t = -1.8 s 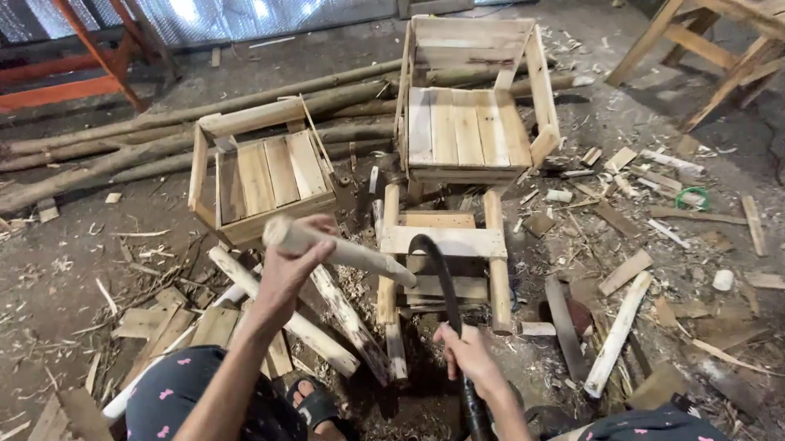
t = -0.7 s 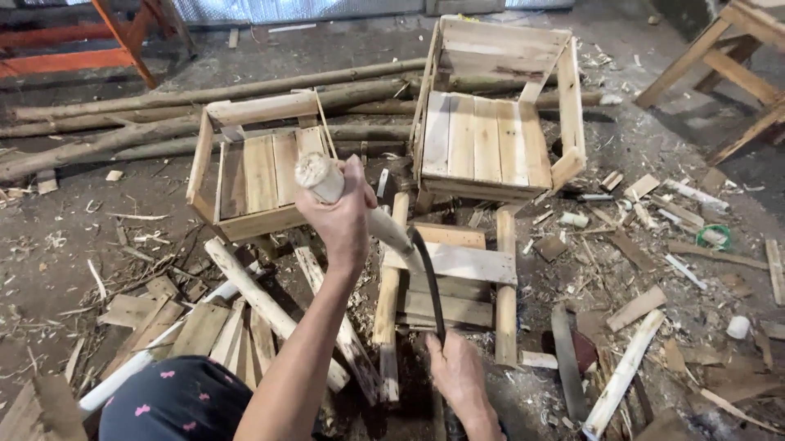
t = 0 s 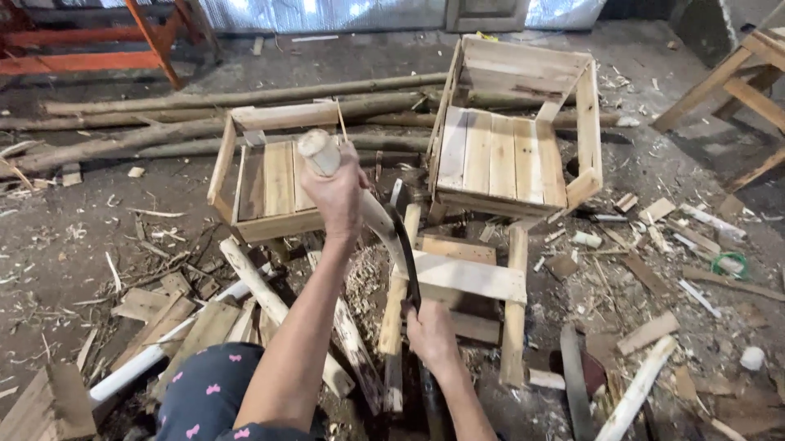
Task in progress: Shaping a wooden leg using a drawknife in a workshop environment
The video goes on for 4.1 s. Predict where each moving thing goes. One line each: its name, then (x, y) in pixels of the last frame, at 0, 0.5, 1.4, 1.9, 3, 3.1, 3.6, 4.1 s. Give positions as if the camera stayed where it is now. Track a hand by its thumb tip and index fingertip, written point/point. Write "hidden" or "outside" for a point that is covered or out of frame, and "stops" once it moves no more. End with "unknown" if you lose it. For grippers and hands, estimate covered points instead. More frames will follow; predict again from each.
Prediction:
peeled wooden leg stick: (362, 202) (352, 217) (351, 211) (350, 207) (271, 266) (263, 262) (253, 292) (167, 317)
black curved billhook knife: (416, 304) (429, 304) (423, 287) (420, 290) (398, 313) (393, 314) (384, 320) (422, 318)
left hand: (353, 150)/(336, 137) (345, 163)/(335, 163) (343, 158)/(331, 157) (348, 158)/(346, 164) (274, 221)/(264, 220) (259, 227)/(250, 234) (258, 255)/(255, 272) (157, 272)/(144, 289)
right hand: (410, 312)/(407, 316) (420, 311)/(424, 320) (411, 291)/(416, 299) (427, 292)/(410, 302) (396, 332)/(394, 321) (396, 330)/(396, 325) (379, 335)/(378, 335) (421, 319)/(398, 320)

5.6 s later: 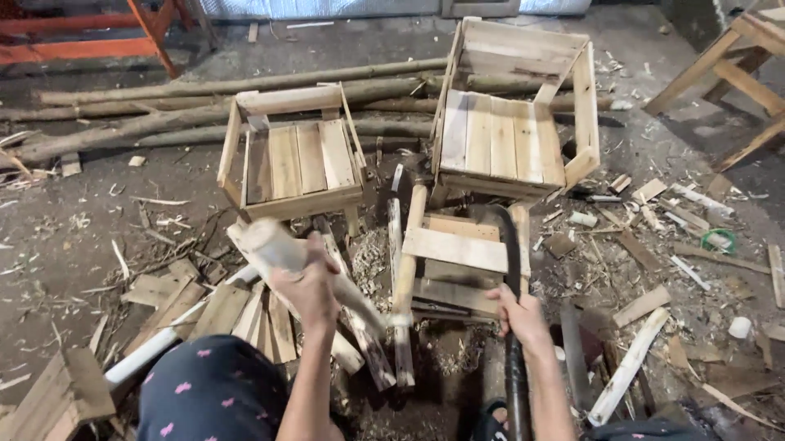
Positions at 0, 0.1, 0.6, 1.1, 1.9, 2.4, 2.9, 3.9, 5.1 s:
peeled wooden leg stick: (319, 277) (342, 293) (381, 352) (381, 352) (358, 252) (400, 284) (357, 324) (328, 310) (334, 311)
black curved billhook knife: (514, 306) (533, 313) (529, 380) (517, 404) (583, 369) (449, 356) (409, 375) (363, 336) (368, 310)
two-leg wooden frame with crossboards: (461, 260) (461, 260) (466, 264) (473, 292) (477, 312) (477, 312) (477, 312) (544, 167) (514, 133)
low slatted wooden stool: (456, 277) (456, 277) (458, 281) (466, 312) (461, 322) stops
left hand: (317, 232)/(317, 246) (345, 242)/(341, 250) (397, 279)/(400, 291) (404, 312)/(400, 324) (382, 207)/(371, 206) (428, 249)/(412, 247) (374, 300)/(368, 280) (345, 304)/(328, 277) (362, 294)/(350, 282)
right hand: (505, 285)/(491, 294) (527, 289)/(512, 296) (524, 352)/(518, 359) (509, 402)/(506, 413) (561, 357)/(555, 369) (448, 369)/(453, 345) (504, 357)/(555, 330) (565, 244)/(602, 233) (525, 211)/(552, 196)

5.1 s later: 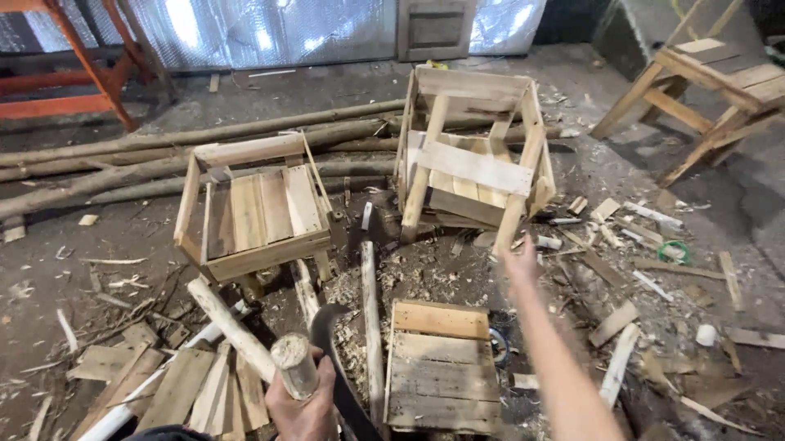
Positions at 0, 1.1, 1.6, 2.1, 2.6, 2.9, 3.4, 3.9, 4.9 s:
peeled wooden leg stick: (302, 390) (373, 320) (366, 318) (354, 315) (361, 316) (360, 305) (352, 306) (355, 301) (363, 310)
black curved billhook knife: (340, 382) (483, 406) (435, 382) (437, 370) (420, 379) (424, 371) (412, 372) (411, 364) (428, 381)
left hand: (332, 365)/(318, 354) (373, 299)/(341, 273) (371, 278)/(362, 282) (356, 282)/(345, 283) (361, 277)/(354, 278) (366, 274)/(354, 271) (351, 283)/(341, 268) (355, 272)/(350, 275) (363, 274)/(347, 273)
right hand: (494, 250)/(518, 231) (475, 413)/(464, 395) (428, 387)/(427, 393) (421, 383)/(418, 389) (413, 384)/(415, 389) (411, 375)/(405, 390) (403, 376)/(403, 383) (410, 386)/(408, 388) (415, 379)/(412, 379)

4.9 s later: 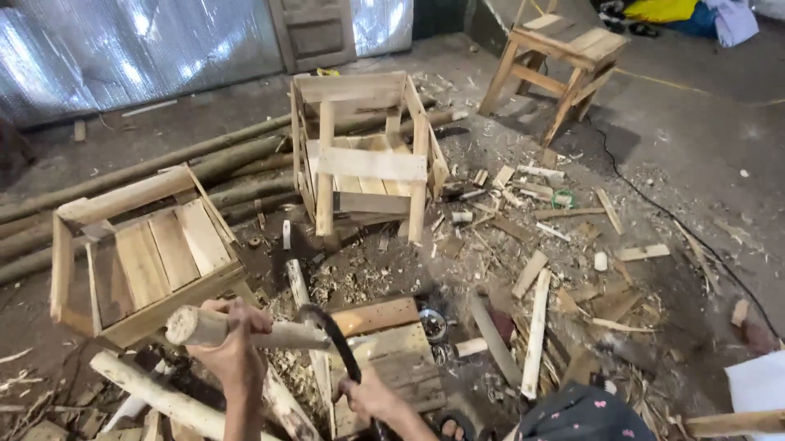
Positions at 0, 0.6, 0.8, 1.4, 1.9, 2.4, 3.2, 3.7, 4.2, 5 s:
peeled wooden leg stick: (255, 331) (258, 330) (258, 338) (162, 412) (167, 394) (137, 422) (209, 369) (232, 361) (208, 359) (231, 354)
black curved billhook knife: (356, 377) (367, 365) (361, 371) (362, 379) (358, 385) (354, 386) (348, 396) (361, 384) (351, 384) (353, 365)
left hand: (240, 296)/(227, 299) (256, 309)/(238, 304) (254, 315)/(243, 315) (181, 365)/(190, 378) (162, 370)/(118, 371) (140, 385)/(132, 397) (201, 337)/(184, 343) (214, 333)/(211, 342) (208, 333)/(192, 332) (245, 326)/(222, 321)
right hand: (341, 380)/(340, 381) (349, 374)/(348, 386) (355, 385)/(350, 394) (355, 387)/(351, 389) (355, 391)/(346, 402) (352, 400)/(343, 400) (343, 406)/(336, 411) (354, 401)/(352, 405) (334, 391)/(347, 411) (340, 366)/(341, 374)

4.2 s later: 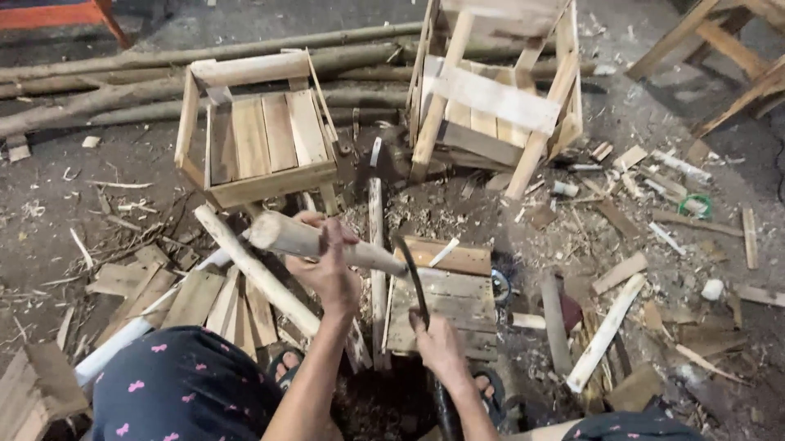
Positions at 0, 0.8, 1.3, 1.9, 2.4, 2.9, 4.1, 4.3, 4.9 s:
peeled wooden leg stick: (334, 247) (348, 250) (337, 246) (336, 241) (341, 244) (340, 251) (336, 246) (340, 250) (265, 295)
black curved billhook knife: (426, 318) (433, 302) (415, 302) (415, 302) (418, 303) (421, 306) (414, 305) (435, 310) (431, 313)
left hand: (342, 224)/(323, 219) (366, 230)/(348, 218) (358, 227)/(338, 217) (357, 228)/(345, 225) (365, 230)/(348, 225) (354, 232)/(334, 221) (356, 225)/(339, 221) (336, 219)/(329, 218) (258, 264)/(247, 274)
right hand: (409, 318)/(415, 340) (422, 299)/(419, 306) (412, 308)/(413, 313) (410, 313)/(405, 319) (409, 310)/(402, 317) (413, 311)/(404, 315) (407, 309)/(401, 314) (413, 305)/(406, 315) (435, 333)/(433, 311)

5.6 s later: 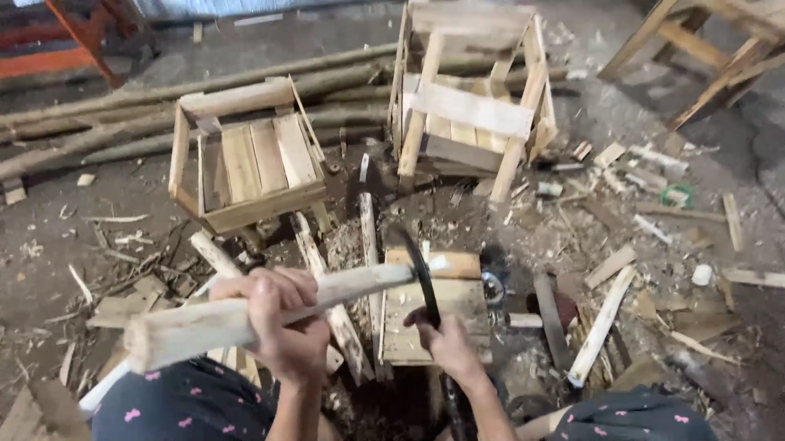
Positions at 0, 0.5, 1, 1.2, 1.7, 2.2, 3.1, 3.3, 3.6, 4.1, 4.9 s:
peeled wooden leg stick: (280, 310) (298, 327) (265, 341) (244, 367) (229, 378) (219, 358) (208, 348) (219, 332) (328, 290) (330, 337) (321, 365)
black curved billhook knife: (434, 318) (401, 343) (385, 342) (413, 337) (427, 337) (429, 335) (428, 331) (467, 326) (456, 328) (447, 331) (386, 348)
left hand: (278, 288)/(261, 297) (298, 289)/(287, 296) (275, 338)/(255, 338) (229, 353)/(217, 356) (196, 413)/(179, 377) (130, 360)/(147, 392) (105, 354)/(118, 380) (172, 325)/(187, 341) (321, 291)/(316, 276) (335, 295)/(370, 294) (340, 322)/(357, 340)
right hand: (414, 326)/(404, 332) (400, 335)/(399, 335) (393, 351)/(390, 342) (404, 338)/(394, 340) (428, 322)/(420, 285) (420, 328)/(415, 329) (427, 327)/(423, 323) (444, 324)/(445, 323) (439, 327)/(438, 330) (430, 328)/(429, 330) (386, 354)/(366, 350)

